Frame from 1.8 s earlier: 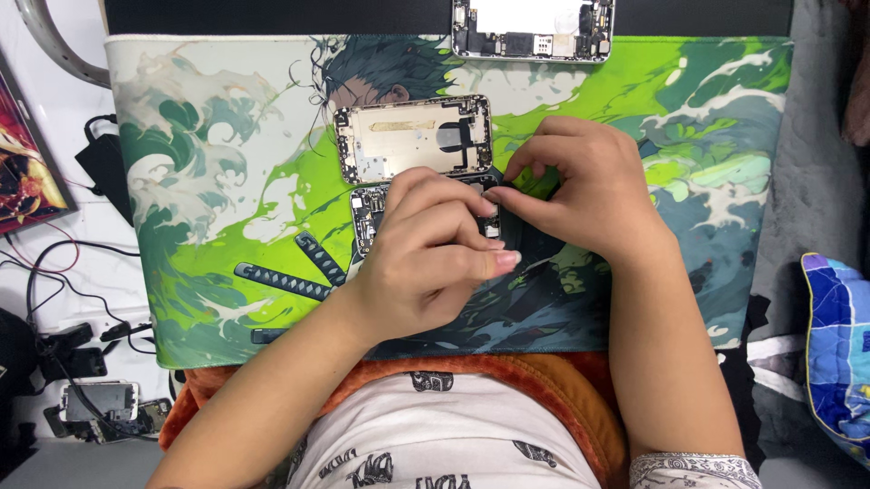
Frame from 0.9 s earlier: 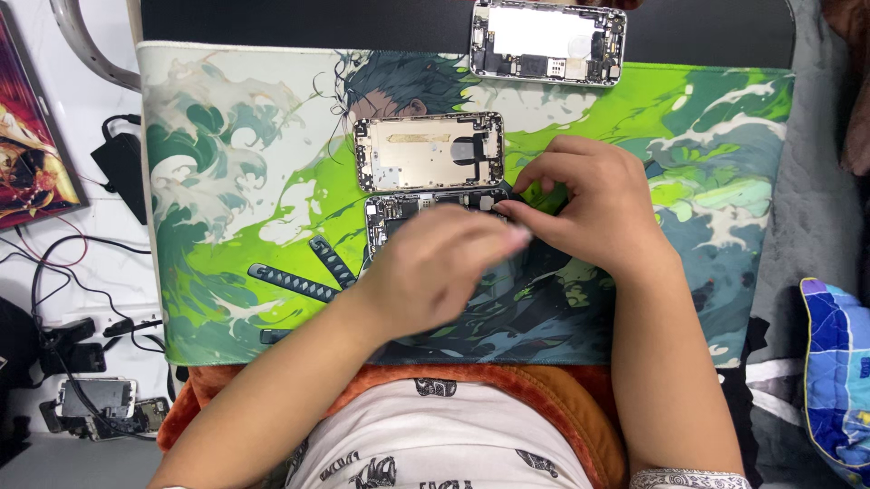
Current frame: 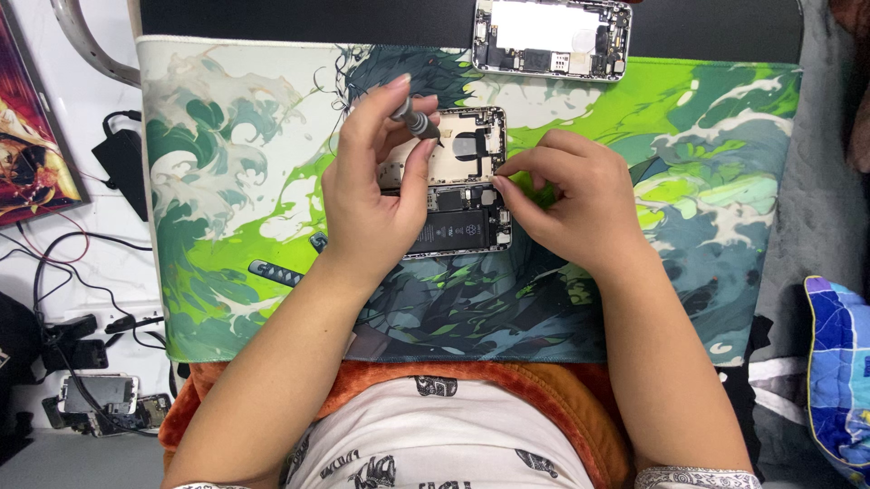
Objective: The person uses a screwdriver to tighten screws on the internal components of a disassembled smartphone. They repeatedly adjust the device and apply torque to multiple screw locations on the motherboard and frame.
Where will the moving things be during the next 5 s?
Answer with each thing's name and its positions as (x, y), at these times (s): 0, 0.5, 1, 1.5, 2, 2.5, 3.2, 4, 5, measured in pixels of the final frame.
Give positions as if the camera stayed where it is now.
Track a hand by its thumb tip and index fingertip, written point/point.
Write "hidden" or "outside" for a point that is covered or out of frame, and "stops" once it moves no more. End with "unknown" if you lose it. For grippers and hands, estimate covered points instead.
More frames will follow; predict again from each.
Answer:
gray precision screwdriver: (416, 121) (413, 132) (416, 144) (421, 147) (428, 162) (479, 188) (486, 194) hidden hidden
left hand: (427, 142)/(399, 92) (438, 154)/(368, 94) (442, 165)/(374, 111) (450, 170)/(387, 118) (459, 186)/(406, 133) (500, 218)/(480, 157) (507, 220)/(494, 165) (511, 231)/(536, 201) (521, 244)/(532, 252)
right hand: (500, 183)/(506, 174) (477, 185)/(478, 171) (480, 189)/(483, 173) (480, 191)/(485, 176) (511, 183)/(520, 170) (510, 191)/(535, 182) (511, 191)/(534, 179) (511, 192)/(530, 175) (514, 188)/(526, 179)

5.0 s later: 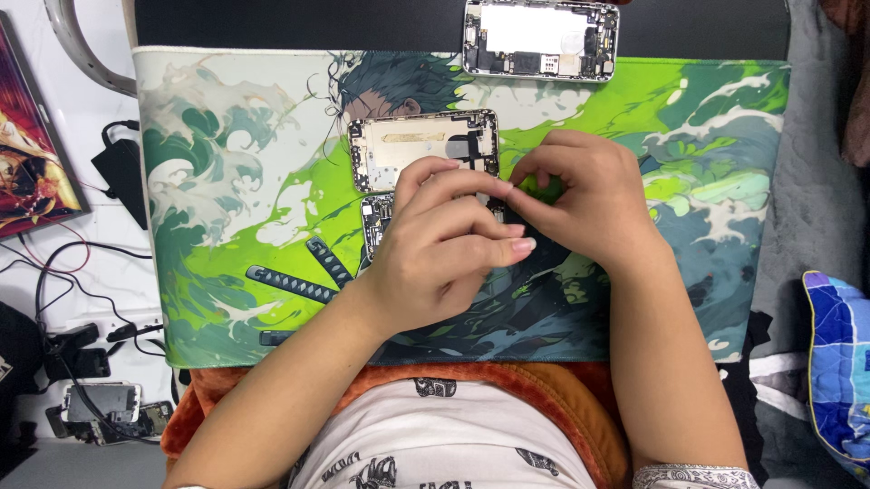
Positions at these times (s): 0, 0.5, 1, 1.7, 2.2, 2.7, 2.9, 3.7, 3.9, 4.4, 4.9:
gray precision screwdriver: hidden (495, 238) (453, 191) (396, 126) (412, 145) (411, 157) (405, 158) (379, 150) (354, 172) (399, 172) (425, 187)
left hand: (515, 245)/(526, 253) (498, 268)/(519, 266) (498, 237)/(540, 210) (413, 151)/(374, 98) (444, 169)/(371, 109) (444, 179)/(369, 131) (440, 181)/(363, 132) (416, 173)/(335, 129) (392, 190)/(318, 148) (426, 190)/(382, 142) (443, 201)/(423, 164)
right hand: (508, 189)/(521, 179) (508, 190)/(523, 174) (510, 195)/(522, 177) (505, 186)/(520, 179) (473, 196)/(476, 181) (477, 193)/(479, 181) (477, 193)/(478, 177) (500, 193)/(506, 159) (507, 188)/(522, 167) (501, 197)/(526, 181) (502, 197)/(527, 180)

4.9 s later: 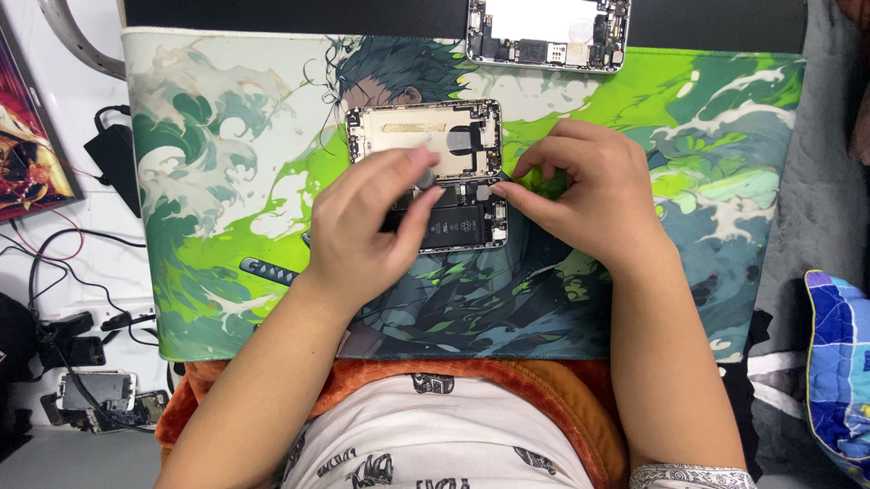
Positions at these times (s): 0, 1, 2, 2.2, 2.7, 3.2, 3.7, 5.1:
gray precision screwdriver: (424, 178) hidden hidden hidden hidden hidden (396, 180) (422, 198)
left hand: (442, 193)/(423, 154) (439, 201)/(434, 204) (423, 224)/(448, 192) (427, 227)/(453, 195) (418, 240)/(443, 194) (430, 204)/(433, 170) (420, 197)/(366, 149) (451, 230)/(496, 188)
right hand: (502, 190)/(528, 173) (502, 188)/(527, 173) (498, 190)/(524, 173) (500, 189)/(524, 174) (498, 190)/(523, 175) (496, 190)/(516, 173) (472, 196)/(476, 186) (509, 188)/(517, 176)

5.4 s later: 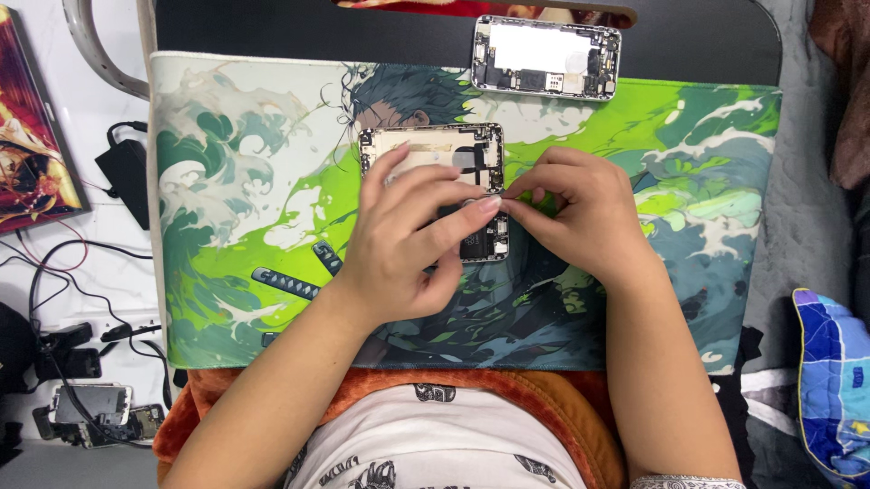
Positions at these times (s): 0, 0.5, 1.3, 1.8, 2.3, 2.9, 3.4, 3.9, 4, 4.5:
gray precision screwdriver: hidden hidden (426, 209) hidden hidden (449, 187) (451, 189) hidden hidden hidden
left hand: (447, 243)/(492, 207) (460, 209)/(473, 177) (455, 230)/(488, 190) (463, 213)/(479, 183) (464, 209)/(470, 177) (460, 205)/(453, 160) (460, 206)/(457, 164) (445, 237)/(483, 204) (448, 236)/(490, 200) (461, 212)/(471, 186)
right hand: (509, 204)/(517, 193) (501, 205)/(520, 195) (503, 207)/(524, 201) (500, 207)/(523, 201) (499, 208)/(523, 203) (499, 207)/(523, 201) (499, 209)/(523, 202) (501, 208)/(522, 202) (502, 207)/(522, 203) (492, 211)/(512, 206)

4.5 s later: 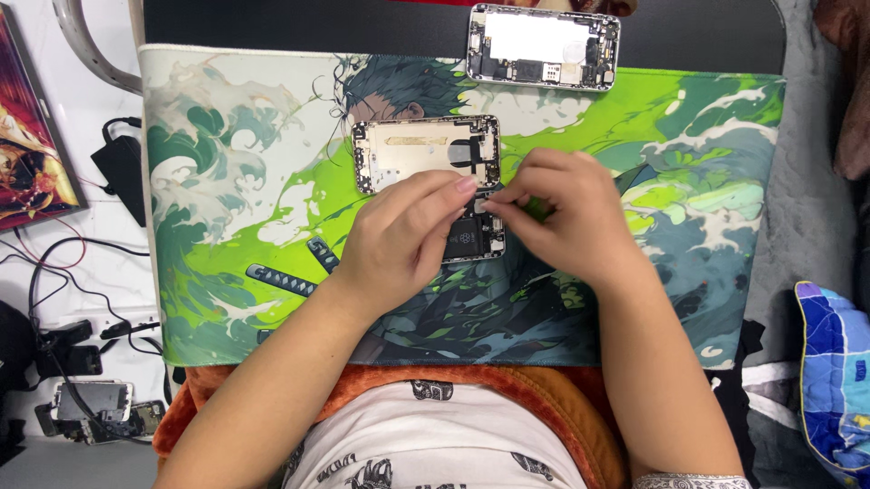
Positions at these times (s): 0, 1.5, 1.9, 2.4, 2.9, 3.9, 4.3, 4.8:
gray precision screwdriver: hidden (445, 185) (432, 172) stops
left hand: (458, 208)/(467, 181) (456, 202)/(442, 159) (448, 197)/(421, 139) stops

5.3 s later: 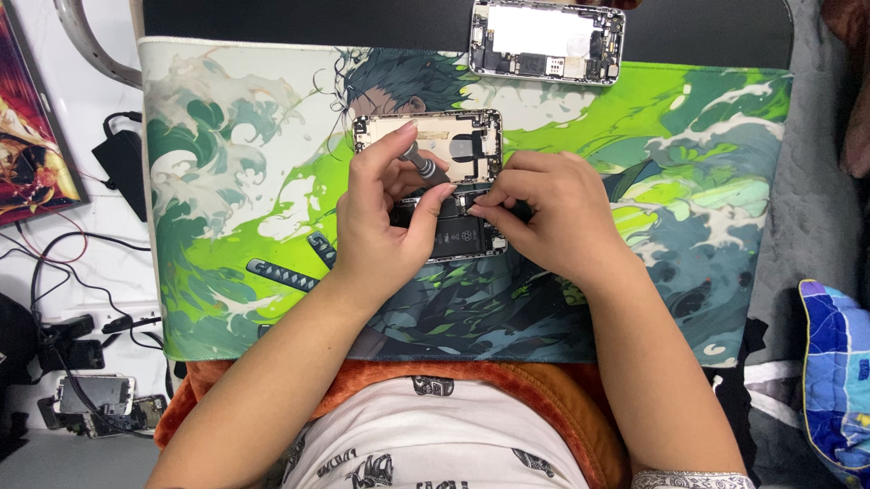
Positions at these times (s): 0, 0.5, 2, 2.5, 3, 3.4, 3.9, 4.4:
gray precision screwdriver: (427, 167) (431, 168) hidden hidden hidden (448, 187) stops
left hand: (446, 188)/(414, 130) (447, 190)/(418, 132) (445, 237)/(481, 196) (456, 229)/(487, 178) (456, 216)/(468, 166) (453, 202)/(451, 162) (452, 202)/(452, 163) (454, 200)/(448, 153)

